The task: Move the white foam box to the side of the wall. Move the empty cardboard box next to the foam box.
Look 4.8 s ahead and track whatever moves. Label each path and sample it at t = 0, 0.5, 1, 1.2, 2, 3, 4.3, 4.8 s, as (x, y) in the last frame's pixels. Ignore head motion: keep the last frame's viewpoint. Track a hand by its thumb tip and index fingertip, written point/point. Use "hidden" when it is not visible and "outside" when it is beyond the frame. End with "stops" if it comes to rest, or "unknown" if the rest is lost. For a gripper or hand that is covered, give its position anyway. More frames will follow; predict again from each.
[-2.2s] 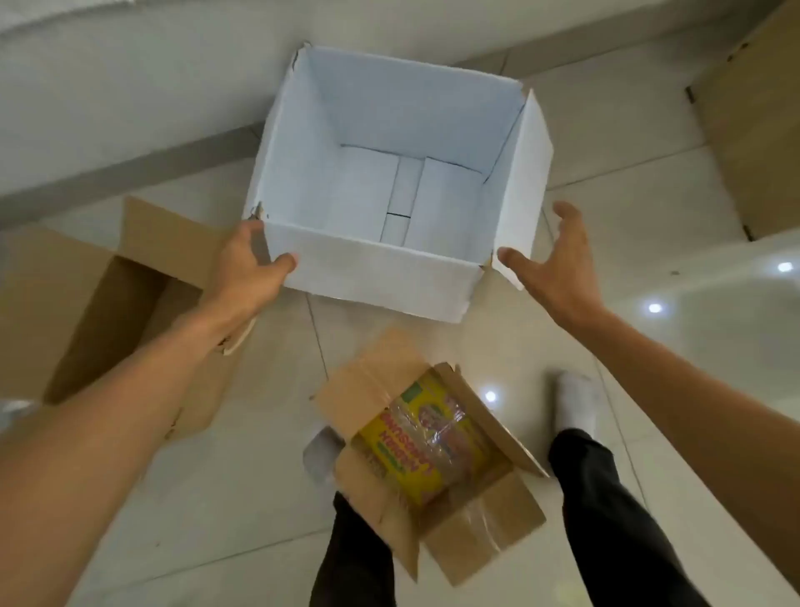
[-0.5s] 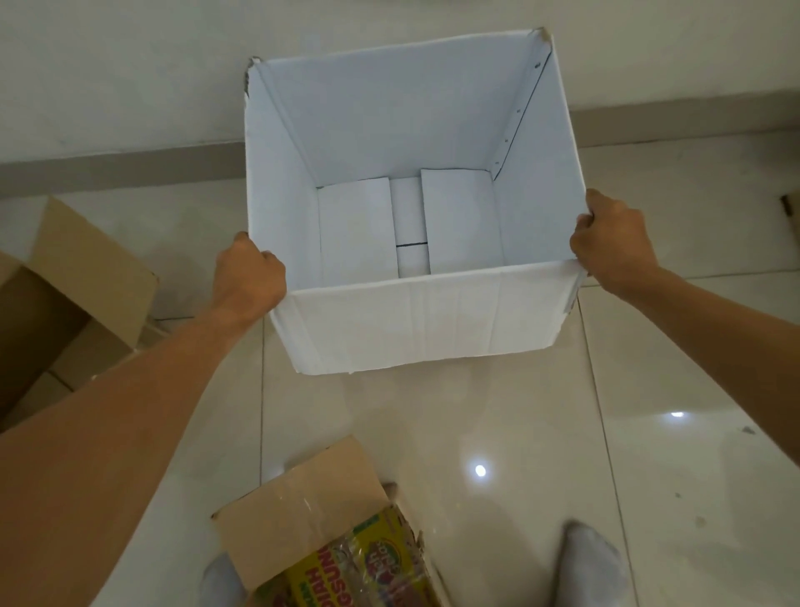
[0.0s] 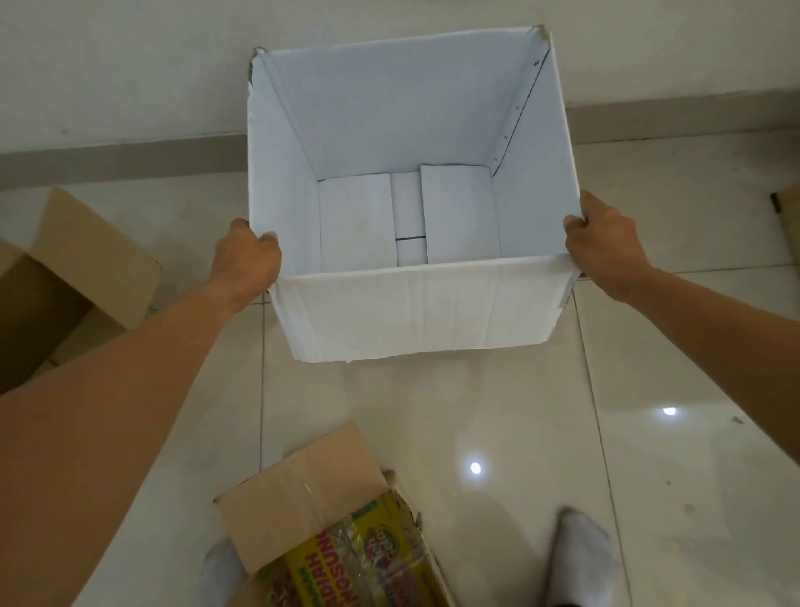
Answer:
large white box: (412, 200) (419, 203) (466, 176) stops
plain brown cardboard box: (56, 300) (56, 300) (56, 300) (56, 300) (92, 363) (94, 380) (68, 430) (68, 430)
left hand: (270, 229)/(256, 229) (268, 235)/(233, 221) outside outside outside outside outside outside
right hand: (581, 222)/(567, 214) (544, 232)/(590, 176) (156, 342)/(168, 294) (72, 379)/(86, 333) (100, 299)/(113, 240) (106, 425)/(121, 400) outside/(101, 590) outside

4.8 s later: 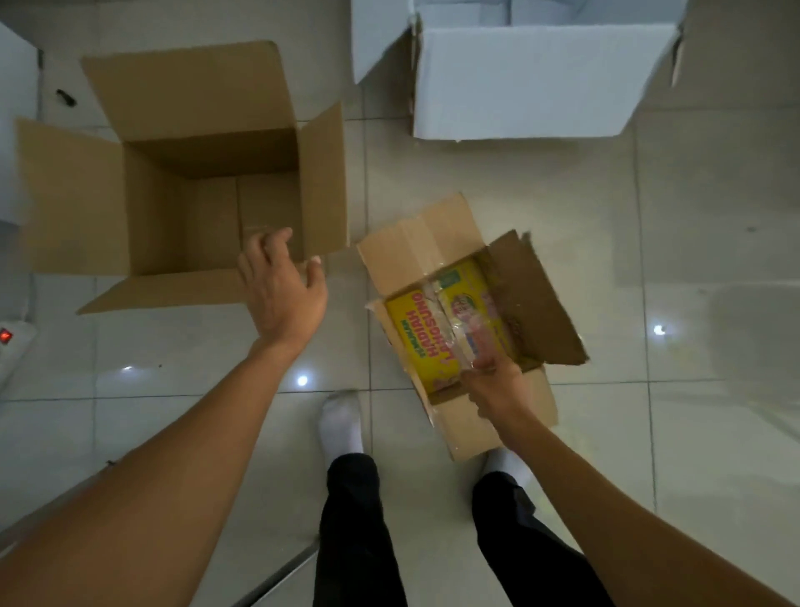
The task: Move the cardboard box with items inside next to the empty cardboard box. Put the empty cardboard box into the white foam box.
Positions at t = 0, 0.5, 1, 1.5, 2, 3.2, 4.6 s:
small cardboard box with yellow print inside: (456, 328) (458, 324) (456, 316) (479, 310) (482, 299) stops
left hand: (314, 258)/(287, 232) (390, 321)/(374, 307) (379, 320)/(375, 296) (422, 360)/(413, 348) (461, 368)/(447, 379) (328, 271)/(331, 293) (42, 183)/(62, 206)
right hand: (461, 374)/(470, 366) (528, 411)/(546, 417) (527, 395)/(550, 411) (587, 342)/(588, 330) (597, 283)/(588, 269) (451, 239)/(465, 221) (299, 163)/(302, 170)

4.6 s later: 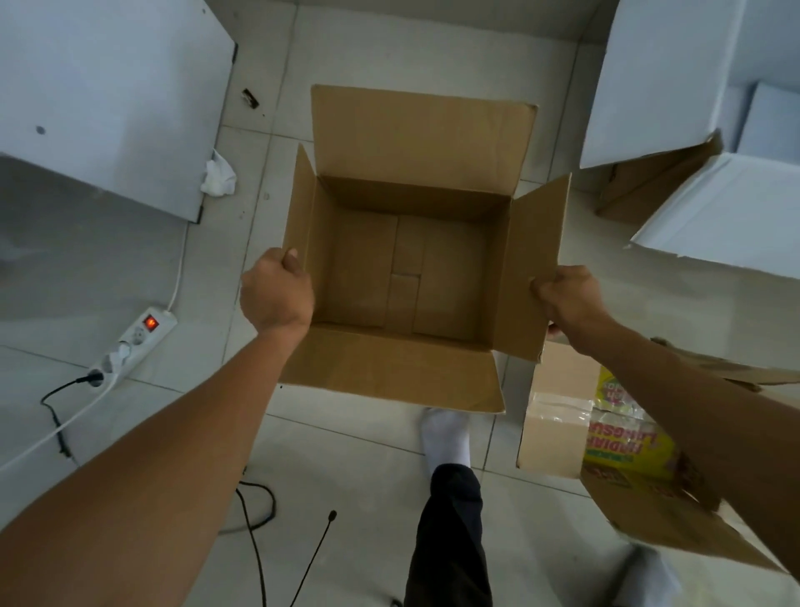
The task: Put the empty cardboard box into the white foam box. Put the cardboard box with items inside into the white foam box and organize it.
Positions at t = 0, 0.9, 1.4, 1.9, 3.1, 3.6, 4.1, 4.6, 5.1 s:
plain brown cardboard box: (410, 263) outside outside outside (788, 109) outside stops

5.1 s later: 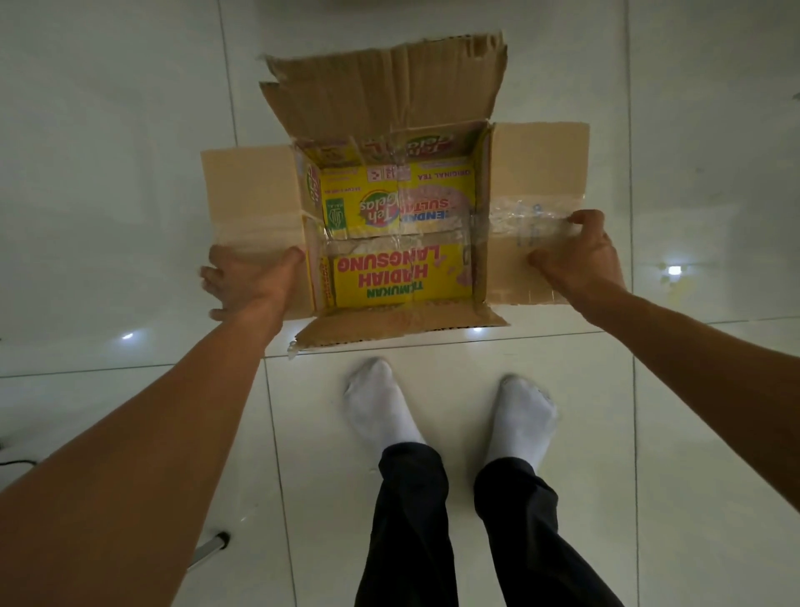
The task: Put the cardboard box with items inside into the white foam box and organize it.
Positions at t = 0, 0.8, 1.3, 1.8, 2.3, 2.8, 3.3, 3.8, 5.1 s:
small cardboard box with yellow print inside: (398, 225) (398, 215) outside hidden hidden outside outside outside outside
left hand: (301, 246)/(225, 252) (258, 220)/(255, 244) unknown
right hand: (534, 253)/(571, 217) (558, 208)/(541, 202) outside unknown

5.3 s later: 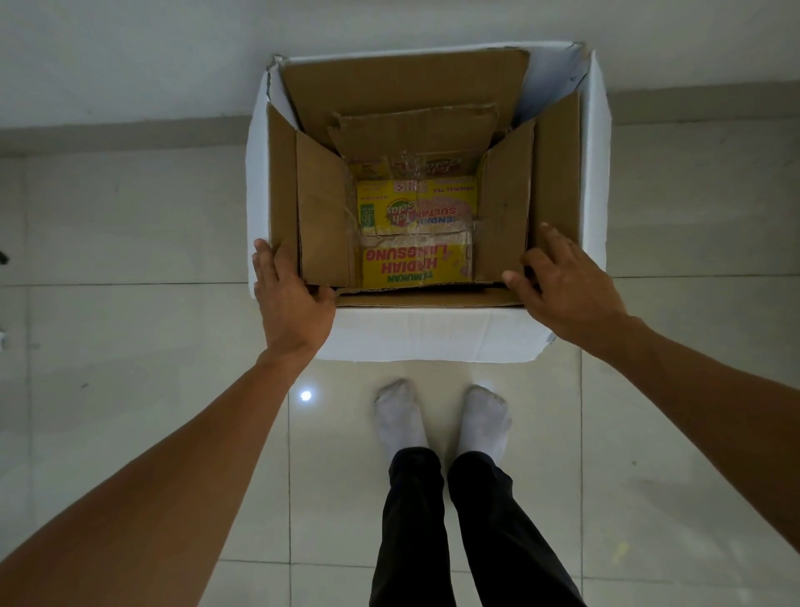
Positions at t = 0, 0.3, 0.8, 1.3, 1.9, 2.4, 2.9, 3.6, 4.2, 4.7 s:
large white box: (429, 209) (429, 209) (429, 209) (429, 209) (429, 209) (429, 209) (429, 209) (424, 206) (505, 275) (707, 328)
plain brown cardboard box: (422, 188) (422, 188) (422, 188) (422, 188) (422, 188) (422, 188) (422, 188) (417, 189) (518, 264) (755, 329)
small cardboard box with yellow print inside: (416, 223) (416, 223) (416, 223) (416, 223) (404, 218) (405, 214) (405, 215) (414, 218) (513, 295) (745, 361)
left hand: (322, 284)/(282, 243) (325, 282)/(266, 239) (298, 267)/(277, 253) (321, 261)/(263, 209) (408, 269)/(366, 307) (378, 287)/(328, 211) (376, 284)/(324, 208) (294, 230)/(296, 234) (374, 301)/(378, 302) (608, 360)/(601, 363)
right hand: (509, 273)/(528, 267) (513, 285)/(532, 267) (524, 276)/(549, 213) (513, 273)/(515, 235) (492, 254)/(494, 223) (411, 157)/(419, 109) (503, 256)/(488, 197) (546, 239)/(564, 228) (673, 317)/(677, 305) outside

